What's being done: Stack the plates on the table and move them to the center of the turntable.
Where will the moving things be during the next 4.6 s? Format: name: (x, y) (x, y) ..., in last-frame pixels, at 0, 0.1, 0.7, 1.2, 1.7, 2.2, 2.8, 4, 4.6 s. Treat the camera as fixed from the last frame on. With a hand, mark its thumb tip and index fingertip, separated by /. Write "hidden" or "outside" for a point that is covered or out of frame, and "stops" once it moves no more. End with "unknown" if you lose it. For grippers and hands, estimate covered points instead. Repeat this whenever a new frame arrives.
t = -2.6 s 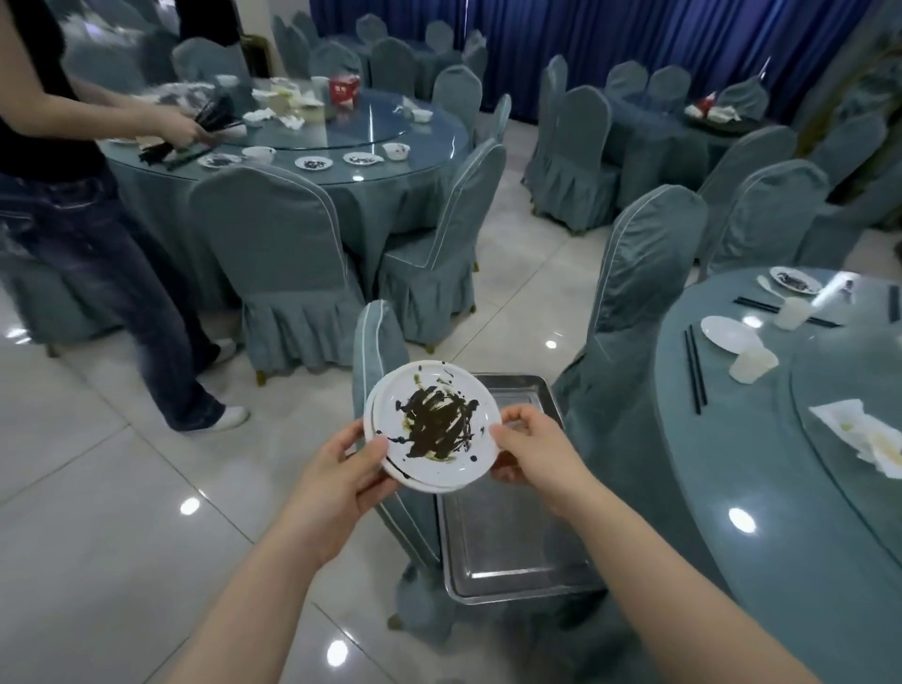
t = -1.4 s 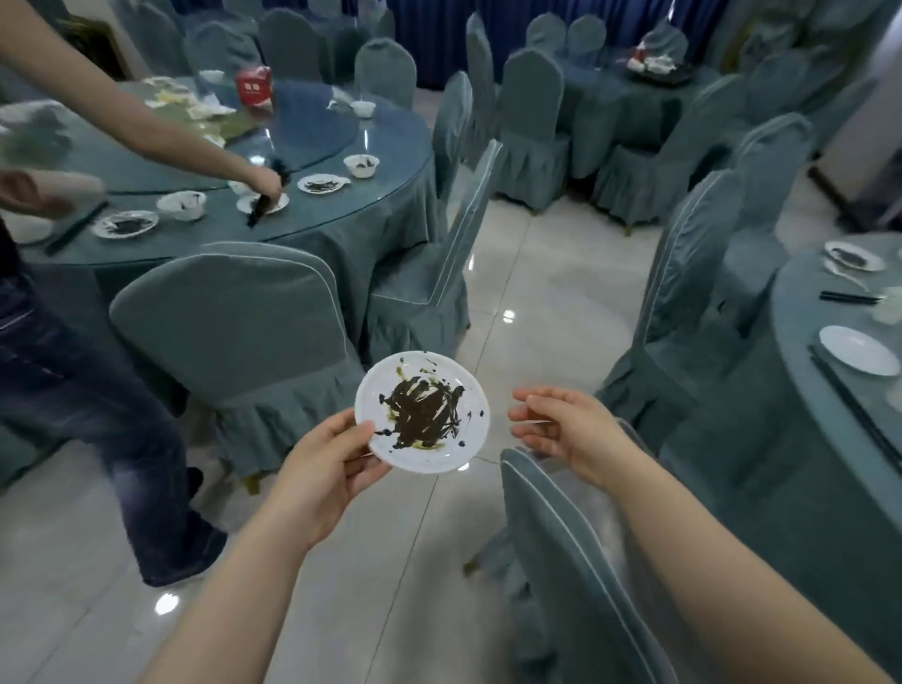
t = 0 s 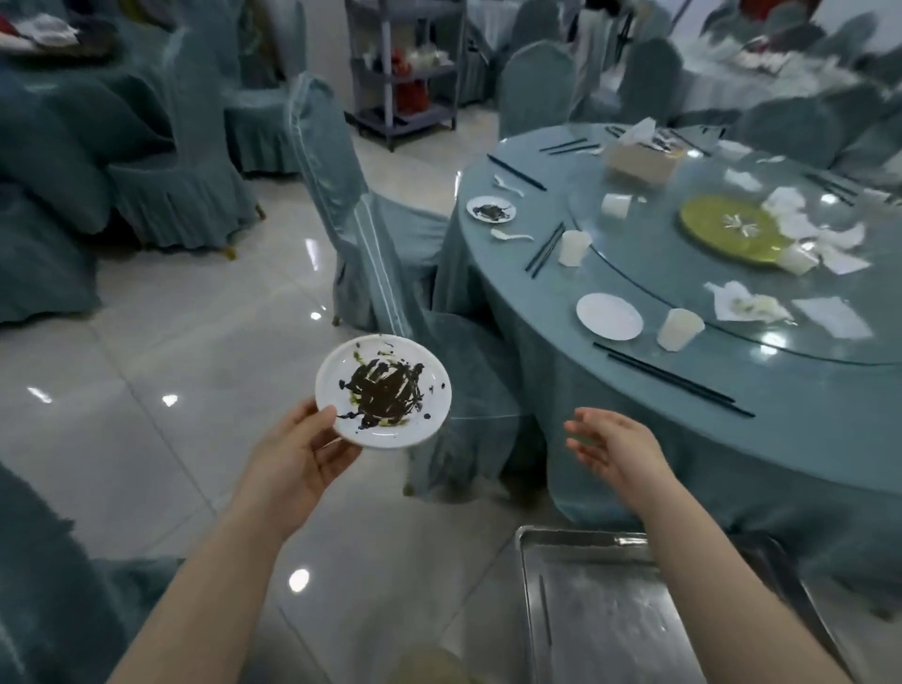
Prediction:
white plate stack with dark sauce: (382, 391) (398, 340) (460, 198) (452, 185) (403, 167) (363, 144) hidden (353, 92) hidden
clean white plate: (609, 316) (609, 316) (608, 317) (580, 272) (471, 190) (415, 161) (414, 147) (357, 96) hidden
white plate with dark and green scraps: (490, 210) (490, 210) (490, 210) (490, 210) (490, 210) (490, 210) (490, 210) (384, 105) (298, 58)
left hand: (337, 410)/(346, 396) (354, 353)/(362, 343) (431, 200)/(438, 196) (427, 185)/(431, 182) (377, 162)/(382, 159) (348, 142)/(354, 140) (396, 135)/(401, 132) (345, 88)/(351, 86) (272, 44)/(278, 43)
right hand: (585, 417)/(576, 415) (592, 385)/(586, 383) (626, 327)/(631, 342) (598, 296)/(593, 293) (491, 192)/(492, 193) (435, 166)/(435, 166) (451, 171)/(449, 175) (391, 102)/(391, 106) (305, 62)/(308, 57)

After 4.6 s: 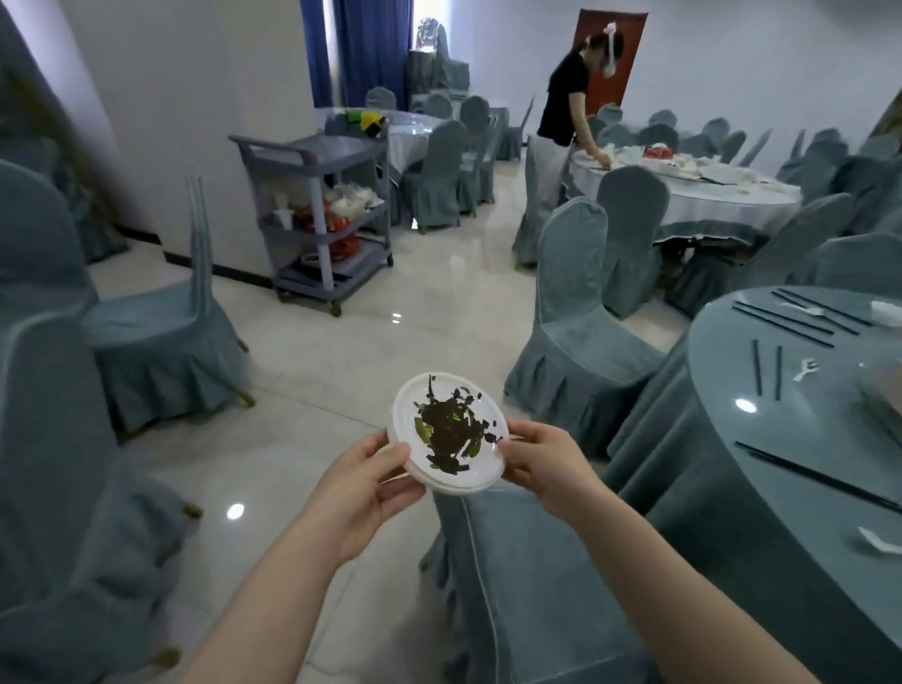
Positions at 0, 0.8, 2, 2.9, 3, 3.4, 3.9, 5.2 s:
white plate with dark and green scraps: (448, 430) (339, 257) (510, 159) (648, 159) (666, 160) (728, 167) (812, 185) outside
empty white bowl: (886, 313) (886, 313) (886, 313) (886, 313) (886, 313) (886, 313) (886, 313) outside
left hand: (411, 446)/(417, 431) (310, 258)/(317, 248) (495, 157)/(500, 151) (637, 158)/(642, 157) (656, 159)/(661, 158) (720, 168)/(724, 166) (805, 185)/(811, 184) outside
right hand: (496, 453)/(488, 431) (364, 267)/(368, 259) (521, 165)/(524, 164) (664, 186)/(666, 184) (678, 189)/(679, 186) (717, 203)/(720, 203) (801, 224)/(802, 225) outside

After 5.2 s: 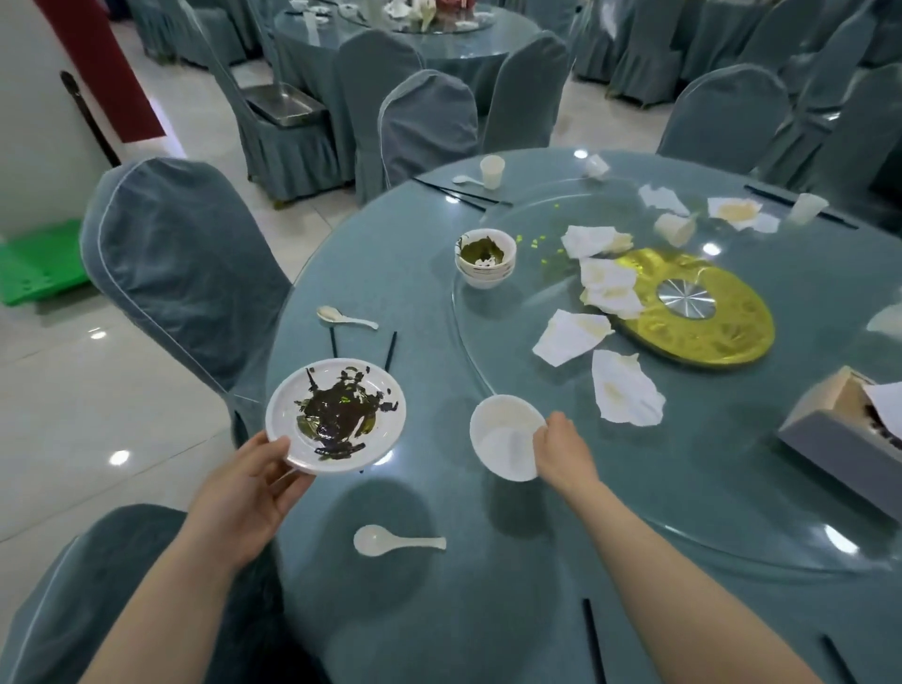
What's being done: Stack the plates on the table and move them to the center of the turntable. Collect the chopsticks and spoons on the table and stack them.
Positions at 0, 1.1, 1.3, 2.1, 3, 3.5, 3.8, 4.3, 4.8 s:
white plate with dark and green scraps: (335, 415) (441, 448) (438, 442) (452, 446) (616, 460) (625, 447) stops
empty white bowl: (507, 437) (597, 475) (570, 411) (554, 374) stops
pair of black chopsticks: (595, 643) (595, 643) (595, 643) (595, 643) (595, 643) (595, 643) (595, 643) (595, 643) outside
left hand: (291, 442)/(298, 429) (410, 467)/(410, 452) (409, 460)/(409, 445) (422, 462)/(425, 449) (589, 476)/(586, 457) (584, 474)/(584, 465) (488, 528)/(498, 514) (406, 641)/(421, 599) outside/(412, 614)
right hand: (549, 433)/(546, 439) (643, 479)/(645, 486) (613, 414)/(611, 424) (579, 361)/(576, 381) (713, 511)/(701, 487) (755, 518)/(747, 503) (763, 642)/(756, 631) outside outside

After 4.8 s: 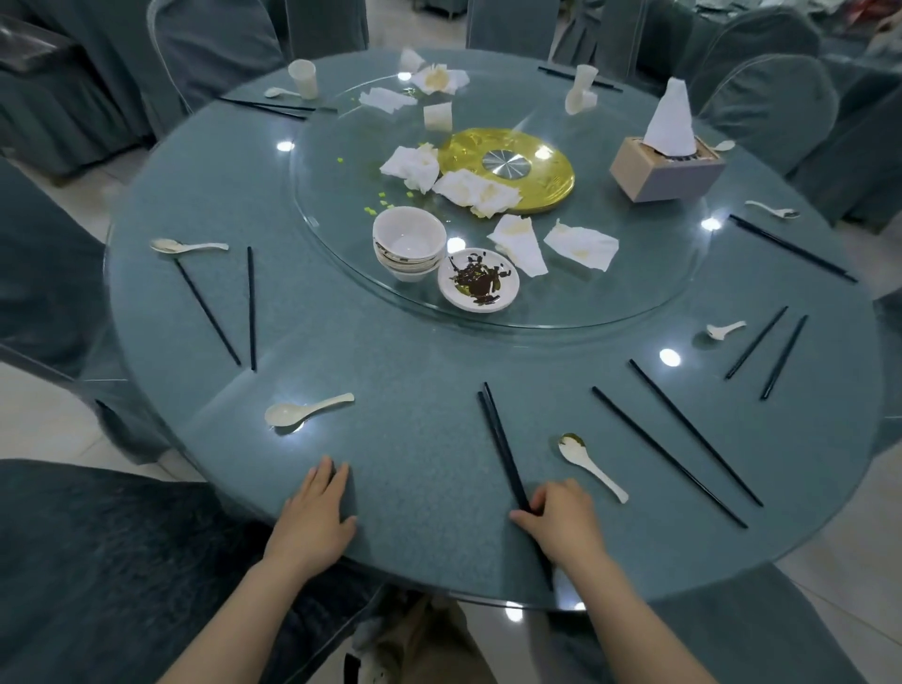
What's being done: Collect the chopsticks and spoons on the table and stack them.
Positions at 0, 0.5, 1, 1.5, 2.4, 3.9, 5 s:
pair of black chopsticks: (513, 472) (501, 465) (478, 416) (492, 391) (472, 381) (669, 433) (732, 445)
pair of black chopsticks: (230, 309) (230, 309) (230, 309) (239, 309) (336, 327) (698, 430) (757, 439)
pair of black chopsticks: (682, 444) (682, 444) (682, 444) (682, 444) (682, 444) (654, 453) (737, 444)
left hand: (357, 509)/(340, 454) (343, 479)/(338, 449) (261, 409)/(267, 395) (269, 331)/(234, 337) (342, 369)/(335, 373) (537, 480)/(490, 423) (558, 420)/(533, 377)
right hand: (509, 509)/(534, 510) (513, 482)/(515, 489) (491, 415)/(491, 418) (496, 373)/(495, 376) (466, 381)/(450, 379) (670, 457)/(695, 428) (767, 448)/(762, 422)

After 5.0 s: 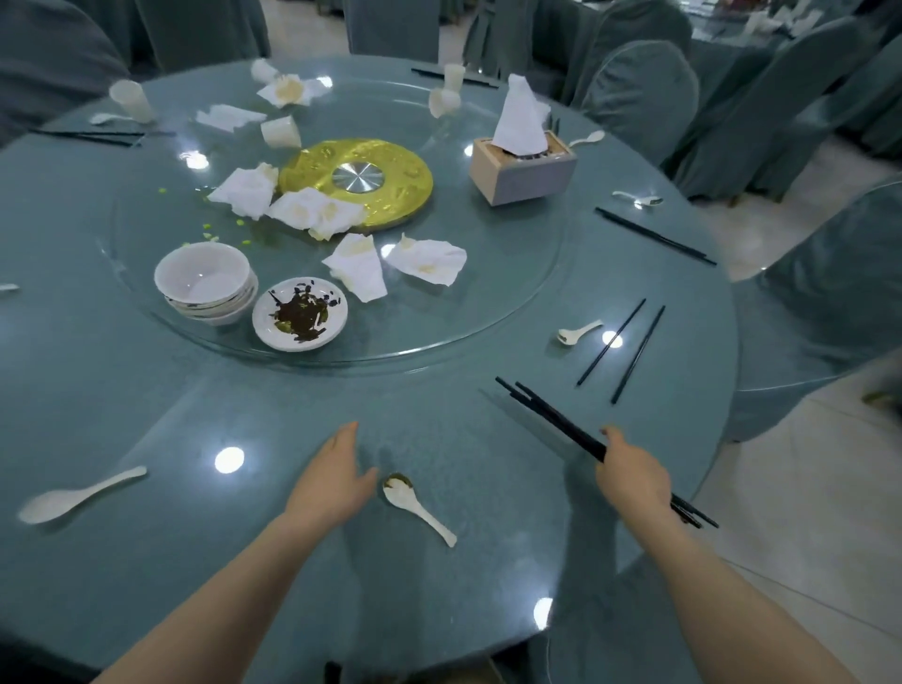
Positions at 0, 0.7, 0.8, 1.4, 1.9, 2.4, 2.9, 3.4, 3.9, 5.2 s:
pair of black chopsticks: (599, 450) (602, 369) (597, 365) (566, 373) (516, 325) (574, 266) (534, 312) (441, 401) (424, 495) (347, 485)
pair of black chopsticks: (599, 450) (607, 363) (603, 358) (575, 366) (526, 319) (582, 261) (542, 307) (440, 400) (407, 502) (315, 496)
pair of black chopsticks: (599, 450) (593, 379) (588, 376) (554, 382) (504, 333) (560, 274) (523, 318) (442, 403) (444, 487) (384, 473)
pair of black chopsticks: (624, 348) (626, 340) (617, 344) (588, 376) (514, 326) (570, 268) (532, 313) (441, 402) (426, 494) (354, 483)
clean white spoon: (77, 496) (77, 496) (77, 496) (77, 496) (77, 496) (77, 496) (77, 496) (77, 496) (77, 496) (259, 475)
white spoon with sauce stain: (417, 509) (417, 509) (417, 509) (417, 509) (417, 509) (417, 509) (417, 509) (417, 509) (413, 508) (302, 456)
left hand: (375, 465)/(353, 418) (413, 422)/(394, 394) (412, 421)/(396, 396) (405, 421)/(391, 401) (397, 395)/(388, 374) (381, 415)/(367, 394) (351, 458)/(342, 443) (273, 505)/(272, 491) (125, 522)/(134, 487) (249, 504)/(249, 494)
right hand: (609, 458)/(608, 429) (610, 376)/(592, 355) (598, 371)/(594, 361) (561, 375)/(564, 372) (514, 343)/(537, 345) (544, 274)/(551, 303) (520, 330)/(529, 351) (446, 425)/(460, 440) (430, 545)/(439, 535) (311, 496)/(317, 486)

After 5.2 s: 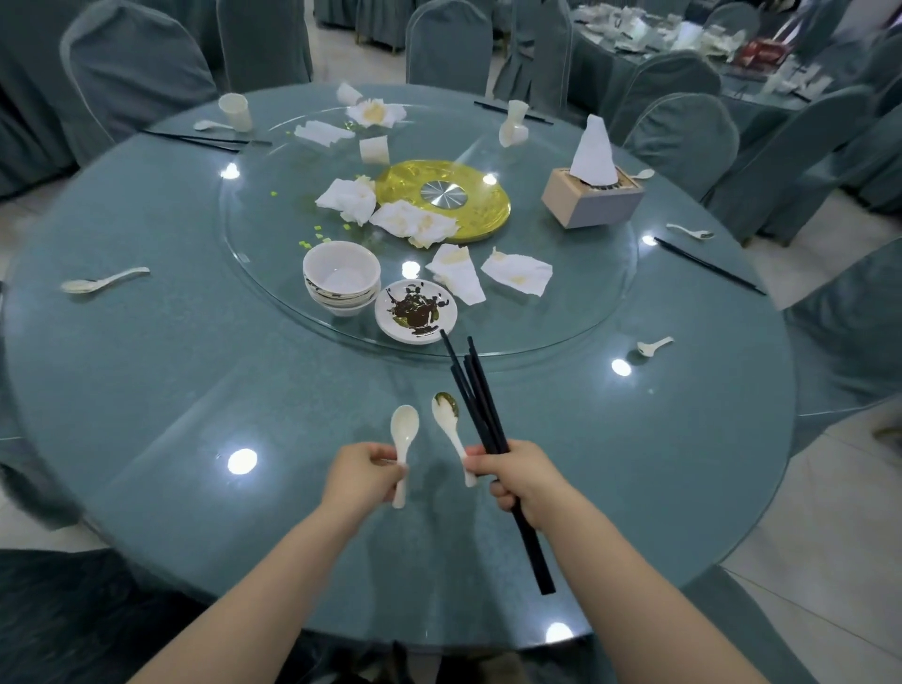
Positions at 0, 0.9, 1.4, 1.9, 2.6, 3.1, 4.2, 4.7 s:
pair of black chopsticks: (499, 458) (583, 395) (659, 337) (654, 346) (600, 422) (687, 544) hidden hidden
pair of black chopsticks: (499, 458) (583, 395) (659, 337) (654, 346) (600, 422) (687, 544) hidden hidden
pair of black chopsticks: (499, 458) (583, 395) (659, 337) (654, 346) (600, 422) (687, 544) hidden hidden
pair of black chopsticks: (499, 458) (583, 395) (659, 337) (654, 346) (600, 422) (687, 544) hidden hidden
clean white spoon: (403, 448) (532, 378) (553, 358) (545, 362) (550, 418) (570, 487) outside outside
white spoon with sauce stain: (452, 432) (534, 372) (556, 352) (549, 356) (552, 415) (572, 486) outside outside
white spoon with green residue: (654, 346) (654, 346) (654, 346) (640, 366) (557, 408) (574, 482) outside outside
left hand: (402, 472)/(403, 463) (538, 386)/(538, 380) (563, 362)/(562, 357) (563, 366)/(557, 363) (559, 425)/(553, 424) (578, 493)/(581, 499) outside outside
right hand: (466, 466)/(469, 458) (549, 399)/(563, 406) (667, 356)/(670, 367) (655, 372)/(663, 372) (564, 436)/(580, 437) (646, 527)/(656, 545) unknown

